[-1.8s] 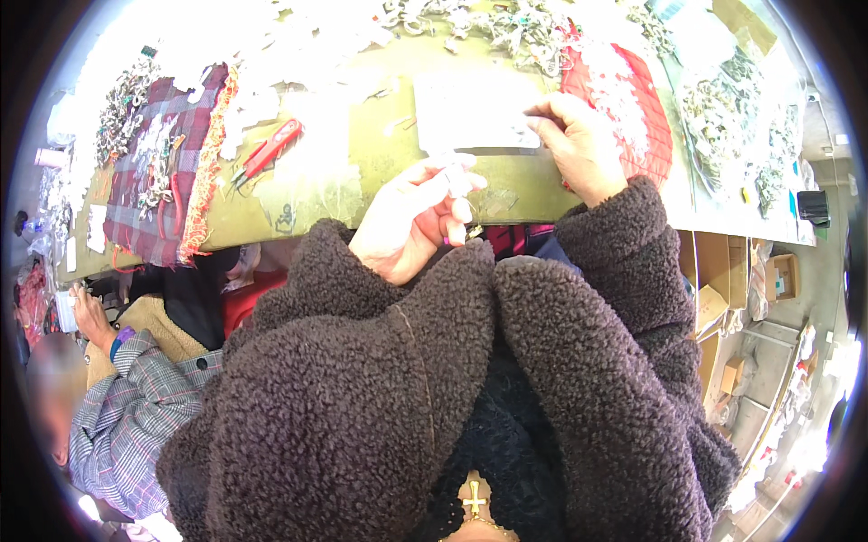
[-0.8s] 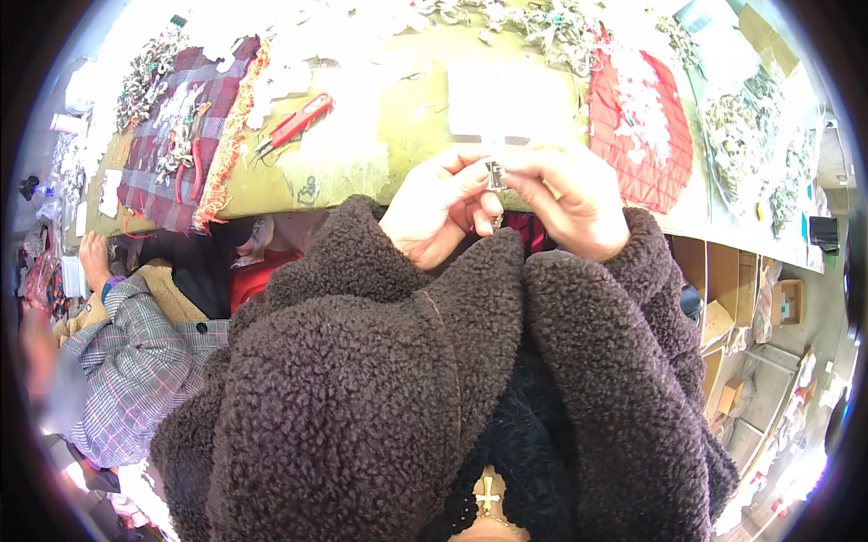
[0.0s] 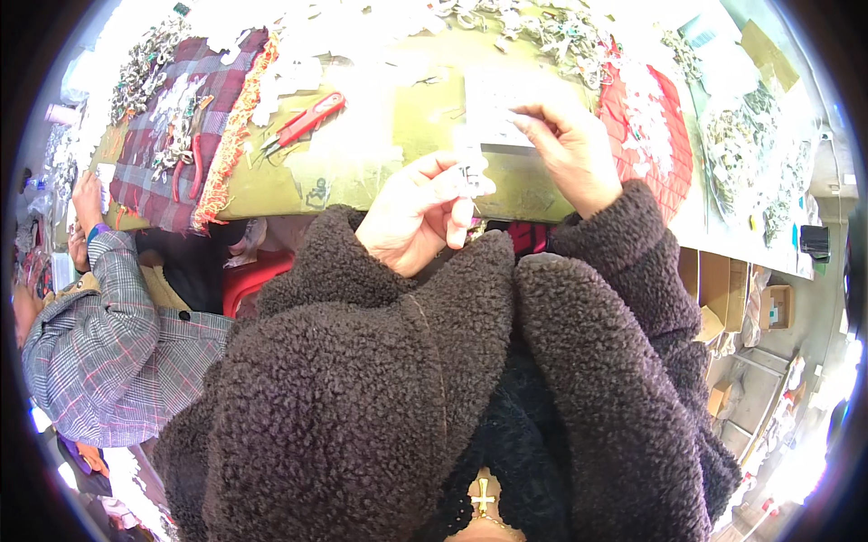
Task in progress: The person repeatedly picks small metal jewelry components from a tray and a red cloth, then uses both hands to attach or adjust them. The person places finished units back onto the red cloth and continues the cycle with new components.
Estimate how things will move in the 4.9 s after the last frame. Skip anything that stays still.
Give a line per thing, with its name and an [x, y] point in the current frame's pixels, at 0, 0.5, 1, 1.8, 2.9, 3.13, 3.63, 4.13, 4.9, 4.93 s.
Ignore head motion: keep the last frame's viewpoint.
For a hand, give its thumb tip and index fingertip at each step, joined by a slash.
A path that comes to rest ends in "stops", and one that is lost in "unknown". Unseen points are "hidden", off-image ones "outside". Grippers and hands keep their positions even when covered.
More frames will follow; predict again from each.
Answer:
small strap with metal clasp: [471, 183] [476, 176] [493, 207] [523, 223] [532, 215] [539, 218] [551, 223] [562, 225] [562, 231] [567, 229]
left hand: [462, 175]/[477, 165] [466, 168]/[481, 158] [483, 195]/[493, 195] [515, 204]/[526, 204] [533, 201]/[539, 195] [538, 193]/[543, 185] [556, 202]/[560, 195] [557, 204]/[565, 215] [561, 215]/[563, 216] [563, 214]/[564, 211]
right hand: [516, 121]/[515, 114] [510, 146]/[508, 134] [501, 200]/[501, 184] [540, 194]/[534, 173] [547, 228]/[548, 206] [640, 190]/[647, 180] [664, 194]/[665, 188] [584, 223]/[582, 198] [568, 245]/[574, 218] [566, 243]/[572, 210]

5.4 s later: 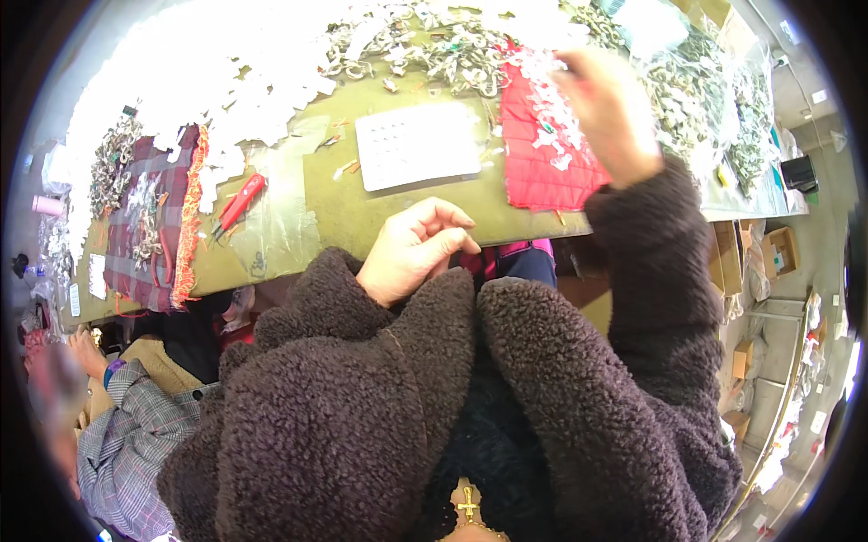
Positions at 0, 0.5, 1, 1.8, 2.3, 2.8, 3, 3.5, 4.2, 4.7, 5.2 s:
small strap with green-stone metal clasp: hidden [504, 64] [528, 99] [525, 87] [551, 117] [513, 149] [537, 137] [558, 139] [549, 150] [535, 154] [529, 155]
left hand: [461, 233]/[467, 225] [458, 237]/[468, 230] [459, 237]/[467, 232] [472, 143]/[470, 125] [473, 106]/[483, 109] [478, 136]/[480, 132] [478, 135]/[475, 135] [495, 155]/[504, 151] [512, 170]/[527, 159] [508, 178]/[513, 168] [503, 168]/[503, 150]
right hand: [561, 80]/[571, 59] [516, 57]/[516, 53] [530, 98]/[532, 83] [518, 97]/[520, 83] [571, 93]/[559, 90] [516, 157]/[507, 165] [534, 149]/[518, 159] [561, 148]/[541, 130] [564, 153]/[536, 139] [557, 162]/[531, 157] [545, 161]/[529, 161]

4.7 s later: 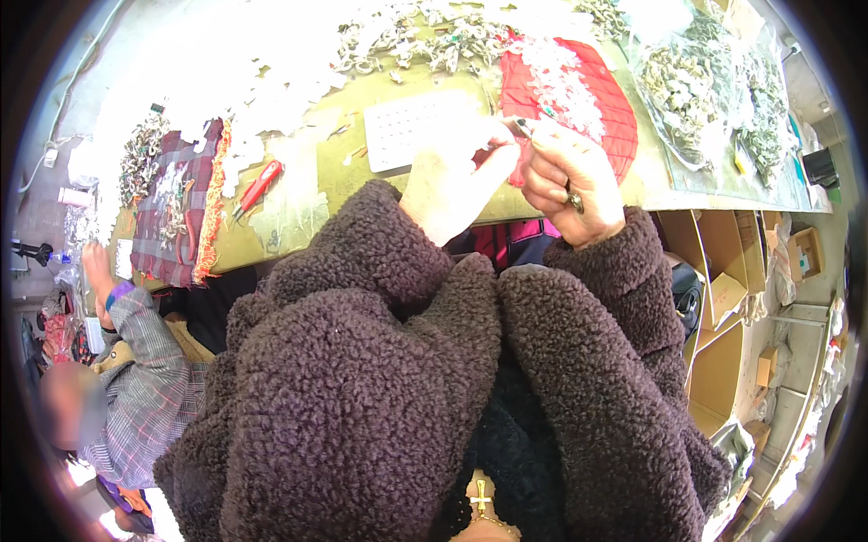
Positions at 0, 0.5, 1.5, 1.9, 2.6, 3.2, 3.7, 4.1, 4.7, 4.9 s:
small strap with green-stone metal clasp: [523, 130] [518, 131] [518, 135] [529, 142] [519, 166] [462, 195] [457, 182] [432, 132] [441, 170] [440, 176]
left hand: [501, 155]/[505, 146] [495, 145]/[494, 129] [501, 149]/[498, 138] [506, 158]/[511, 164] [510, 159]/[513, 159] [459, 178]/[460, 179] [281, 112]/[281, 97] [361, 148]/[367, 137] [420, 173]/[435, 161] [426, 178]/[437, 167]
right hand: [543, 135]/[519, 133] [532, 135]/[518, 137] [520, 147]/[518, 153] [531, 153]/[529, 138] [527, 181]/[525, 159] [481, 207]/[472, 187] [470, 183]/[467, 176] [443, 135]/[441, 141] [451, 168]/[440, 166] [449, 173]/[438, 170]

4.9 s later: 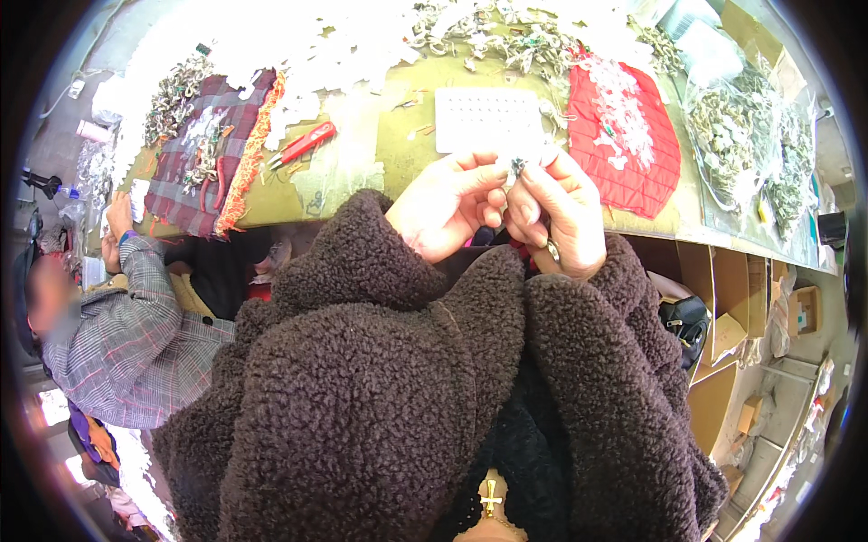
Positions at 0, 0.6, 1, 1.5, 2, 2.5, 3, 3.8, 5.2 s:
small strap with green-stone metal clasp: [517, 168] [514, 175] [511, 185] [516, 179] [511, 183] [495, 179] [484, 173] [432, 175] [445, 162]
small white tag: [505, 161] [505, 166] [492, 167] [496, 164] [494, 163] [477, 151] [463, 153] [403, 143] [438, 139]
left hand: [500, 167]/[510, 160] [497, 174]/[506, 161] [496, 193]/[504, 175] [502, 186]/[507, 168] [511, 192]/[513, 172] [491, 170]/[494, 159] [486, 167]/[494, 167] [404, 150]/[420, 145] [428, 158]/[447, 151]
right hand: [532, 167]/[521, 162] [530, 172]/[518, 175] [531, 178]/[517, 177] [533, 175]/[520, 176] [529, 179]/[518, 178] [507, 198]/[503, 172] [502, 191]/[507, 188] [534, 151]/[530, 139] [470, 157]/[459, 139]

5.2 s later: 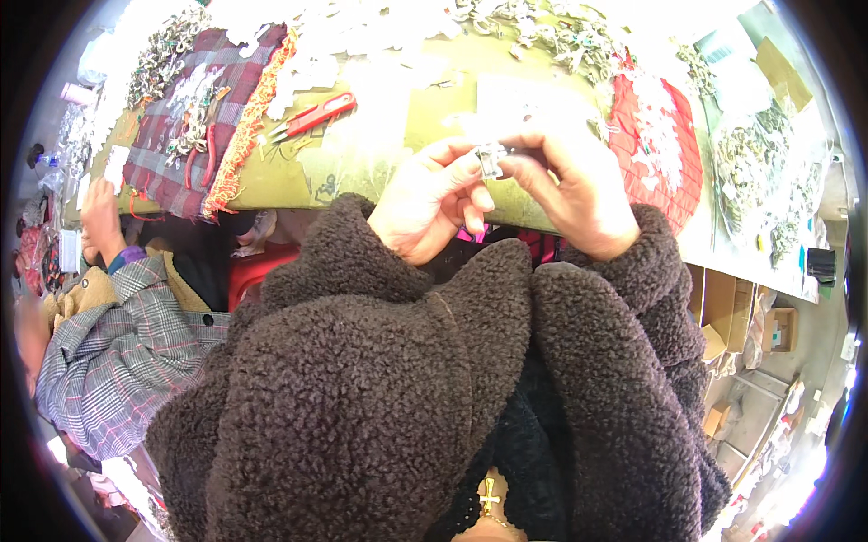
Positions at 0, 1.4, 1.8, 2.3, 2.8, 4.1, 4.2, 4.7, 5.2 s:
small strap with green-stone metal clasp: [490, 163] [466, 204] [458, 180] [485, 201] [492, 223] [536, 230] [534, 231] [526, 204] [522, 205]
small white tag: [486, 135] [462, 167] [449, 153] [485, 170] [493, 185] hidden hidden hidden hidden
left hand: [473, 155]/[491, 150] [453, 197]/[472, 192] [447, 178]/[466, 172] [477, 193]/[492, 188] [484, 215]/[495, 208] [528, 214]/[535, 216] [526, 211]/[533, 214] [516, 204]/[525, 189] [515, 211]/[523, 193]
right hand: [518, 161]/[511, 140] [498, 169]/[499, 156] [514, 138]/[511, 128] [499, 210]/[498, 198] [505, 223]/[507, 211] [557, 215]/[557, 197] [553, 221]/[552, 203] [543, 221]/[532, 212] [530, 223]/[521, 209]

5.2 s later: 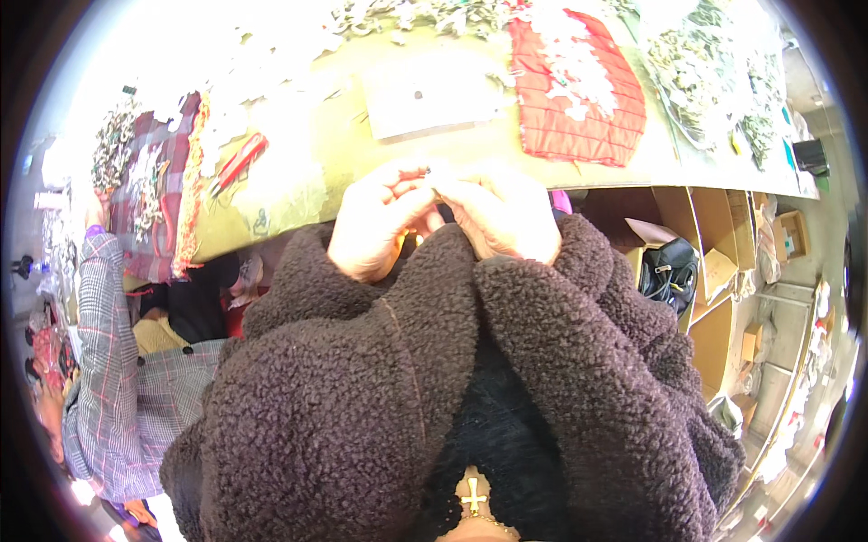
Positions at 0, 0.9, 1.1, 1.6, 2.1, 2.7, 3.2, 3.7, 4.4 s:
small strap with green-stone metal clasp: [433, 179] [452, 184] [453, 184] [458, 185] [474, 179] [474, 192] [479, 204] hidden hidden
small translucent plastic cover: hidden hidden hidden [576, 108] [478, 174] [477, 188] hidden hidden hidden
left hand: [426, 186]/[436, 168] [450, 174]/[463, 168] [451, 178]/[464, 169] [455, 176]/[468, 169] [463, 166]/[481, 168] [465, 175]/[477, 182] [466, 186]/[475, 187] [443, 161]/[453, 154] [461, 161]/[472, 153]
right hand: [442, 193]/[431, 182] [580, 119]/[579, 110] [575, 128]/[576, 121] [582, 121]/[579, 114] [504, 171]/[494, 151] [506, 171]/[503, 152] [490, 202]/[499, 198] [695, 54]/[708, 36] [538, 97]/[536, 79]

